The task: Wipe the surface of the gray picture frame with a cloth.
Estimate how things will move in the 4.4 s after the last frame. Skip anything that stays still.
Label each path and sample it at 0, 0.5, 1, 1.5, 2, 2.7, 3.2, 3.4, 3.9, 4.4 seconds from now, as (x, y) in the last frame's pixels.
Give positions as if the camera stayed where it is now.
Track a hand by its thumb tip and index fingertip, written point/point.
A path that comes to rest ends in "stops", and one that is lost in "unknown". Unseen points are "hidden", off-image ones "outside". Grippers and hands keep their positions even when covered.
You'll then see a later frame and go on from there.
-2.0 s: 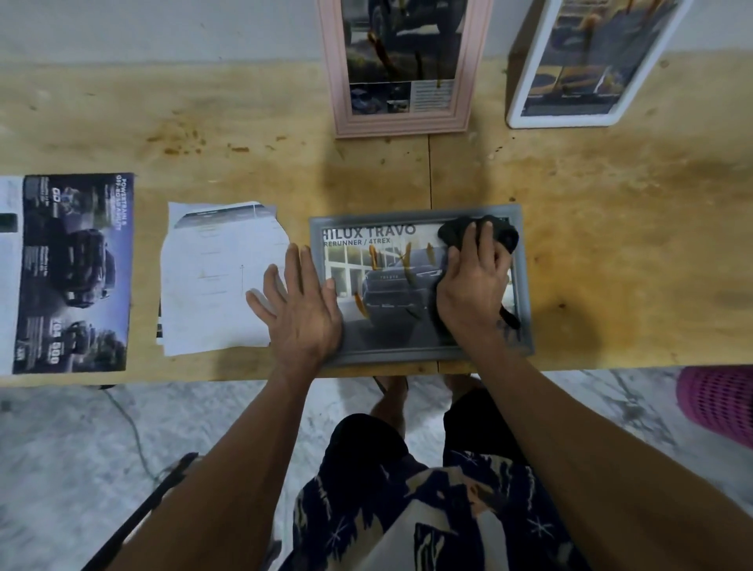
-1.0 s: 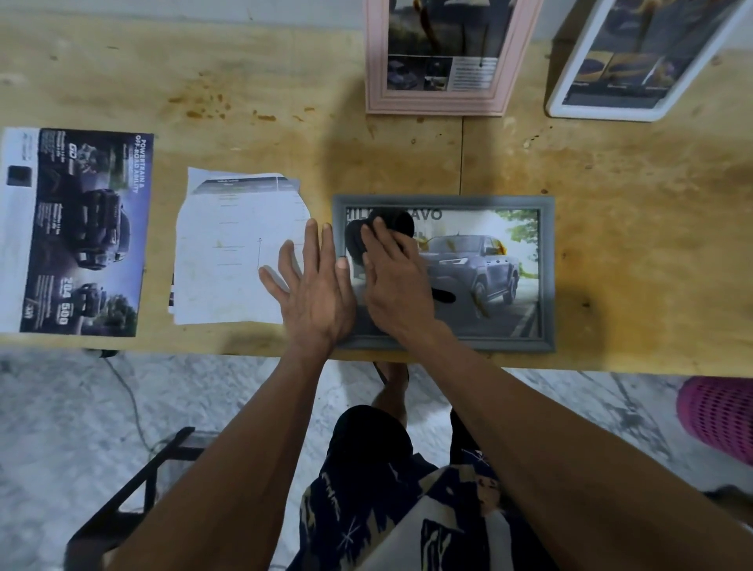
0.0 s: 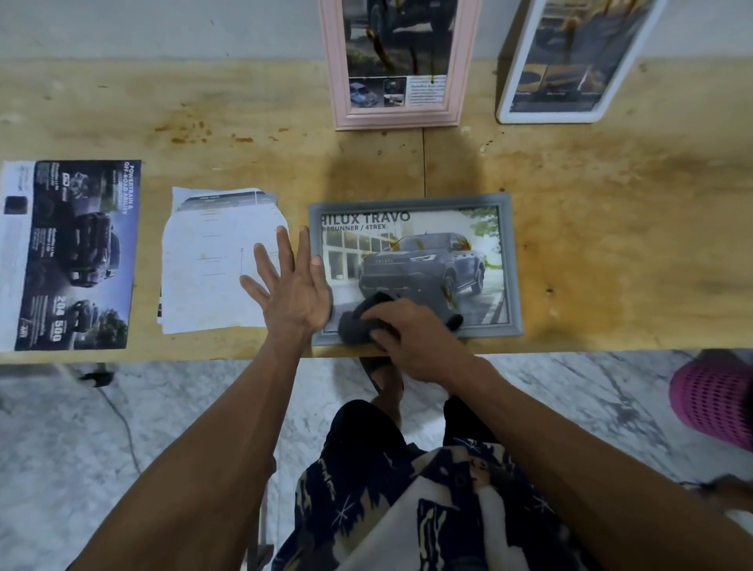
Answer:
black cloth: (374, 318) (455, 231) (398, 251) (401, 312) (455, 231) (455, 261) (466, 275) (468, 299) (477, 242) (432, 234)
right hand: (375, 328)/(365, 311) (437, 242)/(448, 212) (390, 277)/(381, 250) (416, 333)/(393, 315) (451, 255)/(442, 230) (472, 254)/(453, 240) (469, 304)/(457, 295) (476, 323)/(458, 319) (488, 224)/(489, 208) (414, 236)/(420, 218)

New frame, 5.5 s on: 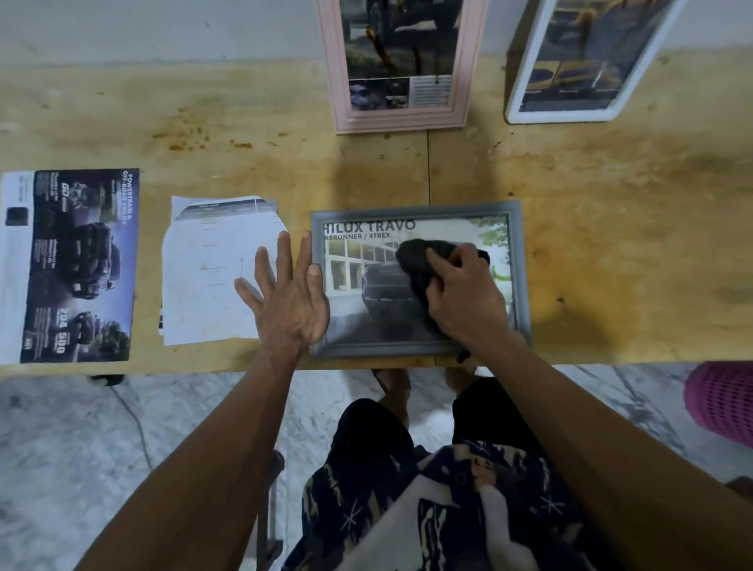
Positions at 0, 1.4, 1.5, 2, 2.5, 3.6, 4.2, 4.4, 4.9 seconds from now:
gray picture frame: (419, 279) (419, 279) (419, 279) (419, 279) (419, 279) (420, 282) (341, 286) (288, 291) (137, 133)
black cloth: (429, 266) (440, 306) (470, 299) (550, 270) (593, 287) (586, 304) stops
left hand: (312, 264)/(302, 234) (318, 266)/(303, 238) (318, 266)/(301, 238) (320, 267)/(302, 240) (321, 265)/(304, 240) (312, 275)/(308, 277) (177, 304)/(191, 301) (103, 316)/(131, 316) outside
right hand: (434, 278)/(433, 250) (447, 345)/(433, 332) (476, 344)/(460, 331) (564, 288)/(546, 266) (551, 332)/(575, 280) (530, 276)/(521, 284) (507, 264)/(491, 257) (470, 258)/(448, 257) (291, 81)/(284, 63)

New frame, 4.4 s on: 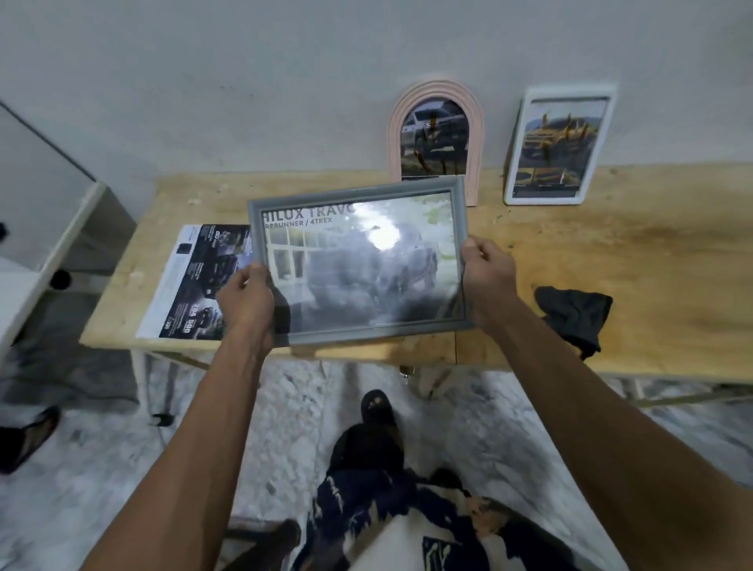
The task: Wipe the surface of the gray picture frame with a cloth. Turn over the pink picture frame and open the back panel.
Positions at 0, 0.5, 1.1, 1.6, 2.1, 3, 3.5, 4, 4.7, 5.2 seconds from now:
gray picture frame: (362, 261) (293, 186) (292, 151) stops
pink arched picture frame: (437, 141) (437, 141) (437, 141) (437, 141) (437, 141) (437, 141) (436, 148) (430, 202) (427, 234) (434, 292)
arched flyer with dark car photos: (435, 141) (435, 141) (435, 141) (435, 141) (435, 141) (435, 141) (436, 150) (430, 201) (424, 234) hidden
left hand: (261, 266)/(271, 272) (206, 193)/(209, 186) (223, 159)/(230, 154) (231, 156)/(238, 152) (233, 155)/(239, 150) (363, 154)/(363, 161) (389, 161)/(395, 166) (375, 208)/(379, 217) (356, 254)/(369, 267) (368, 284)/(368, 279)
right hand: (470, 243)/(458, 246) (377, 162)/(373, 156) (360, 144)/(362, 137) (367, 154)/(368, 143) (369, 154)/(368, 143) (469, 146)/(487, 137) (482, 153)/(479, 142) (487, 180)/(484, 174) (503, 241)/(499, 231) (504, 300)/(498, 284)

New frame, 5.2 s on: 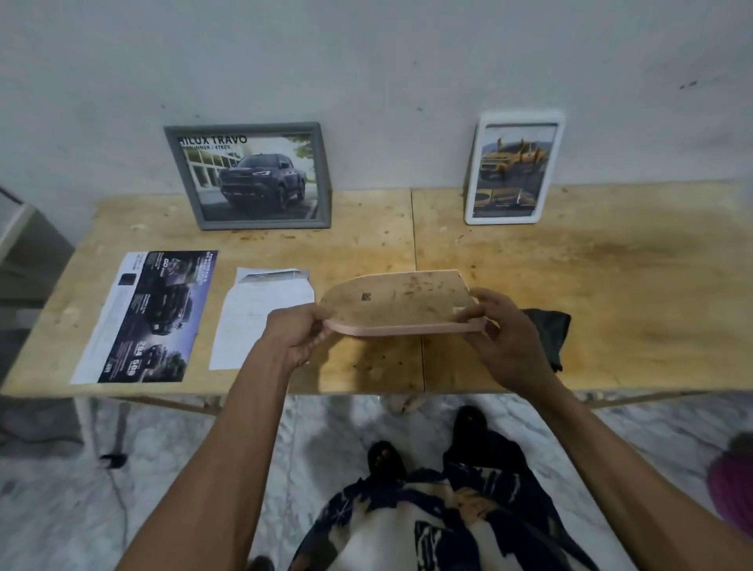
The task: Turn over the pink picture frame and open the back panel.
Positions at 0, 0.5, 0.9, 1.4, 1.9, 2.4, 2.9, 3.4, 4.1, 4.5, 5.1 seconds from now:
pink arched picture frame: (398, 323) (406, 329) (407, 324) (408, 325) (414, 327) stops
brown arched back panel: (398, 300) (406, 325) (407, 324) (408, 324) (405, 324) (400, 326) (384, 325) (364, 319) (395, 252) (393, 236) (393, 234)
left hand: (330, 316)/(329, 311) (353, 351)/(346, 337) (356, 340)/(346, 329) (363, 328)/(349, 326) (381, 312)/(358, 333) (374, 323)/(352, 332) (348, 324)/(326, 322) (308, 319)/(296, 309) (352, 265)/(337, 253) (356, 247)/(343, 239) (349, 240)/(344, 235)
right hand: (468, 329)/(461, 314) (465, 337)/(463, 328) (464, 339)/(464, 327) (455, 346)/(468, 317) (459, 347)/(464, 319) (450, 352)/(467, 316) (453, 345)/(461, 318) (462, 319)/(467, 312) (442, 257)/(451, 246) (438, 245)/(447, 234) (433, 248)/(443, 237)

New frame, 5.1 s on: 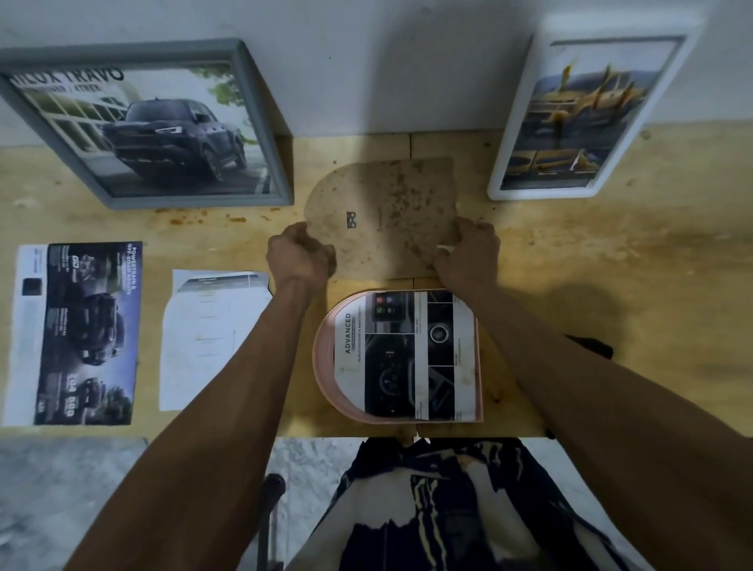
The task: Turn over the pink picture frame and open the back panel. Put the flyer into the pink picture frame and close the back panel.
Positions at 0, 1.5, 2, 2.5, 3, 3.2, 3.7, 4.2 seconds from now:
arched flyer with dark car photos: (406, 356) (403, 345) (409, 345) (355, 377) (326, 399) (268, 378) (77, 348) (85, 346)
left hand: (318, 237)/(312, 229) (357, 371)/(341, 364) (348, 380)/(344, 360) (274, 401)/(251, 388) (273, 459)/(258, 444) (209, 427)/(188, 410) (1, 373)/outside (25, 372)/(23, 350)
right hand: (438, 250)/(453, 227) (439, 380)/(456, 348) (444, 378)/(464, 343) (421, 362)/(412, 354) (398, 420)/(384, 411) (328, 405)/(312, 401) (105, 369)/(99, 359) (114, 368)/(99, 355)

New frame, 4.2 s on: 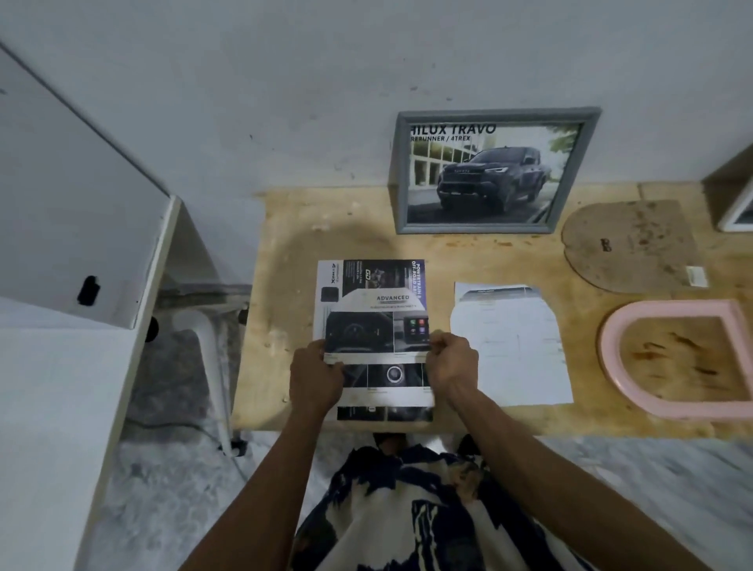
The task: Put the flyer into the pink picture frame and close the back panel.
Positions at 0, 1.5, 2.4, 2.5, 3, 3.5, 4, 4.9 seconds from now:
arched flyer with white back: (512, 346) (521, 345) (632, 390) (650, 392) (661, 358) (638, 356) (629, 354) (623, 382)
left hand: (343, 365)/(332, 348) (495, 358)/(497, 361) (665, 439)/(652, 428) (654, 423)/(630, 413) (663, 385)/(655, 373) (661, 378)/(654, 376) (662, 390)/(635, 358) (629, 278)/(610, 285)
right hand: (442, 359)/(424, 348) (589, 350)/(582, 345) (743, 426)/(748, 393) outside outside outside/(745, 353) (744, 394)/(741, 355) (720, 266)/(719, 253)

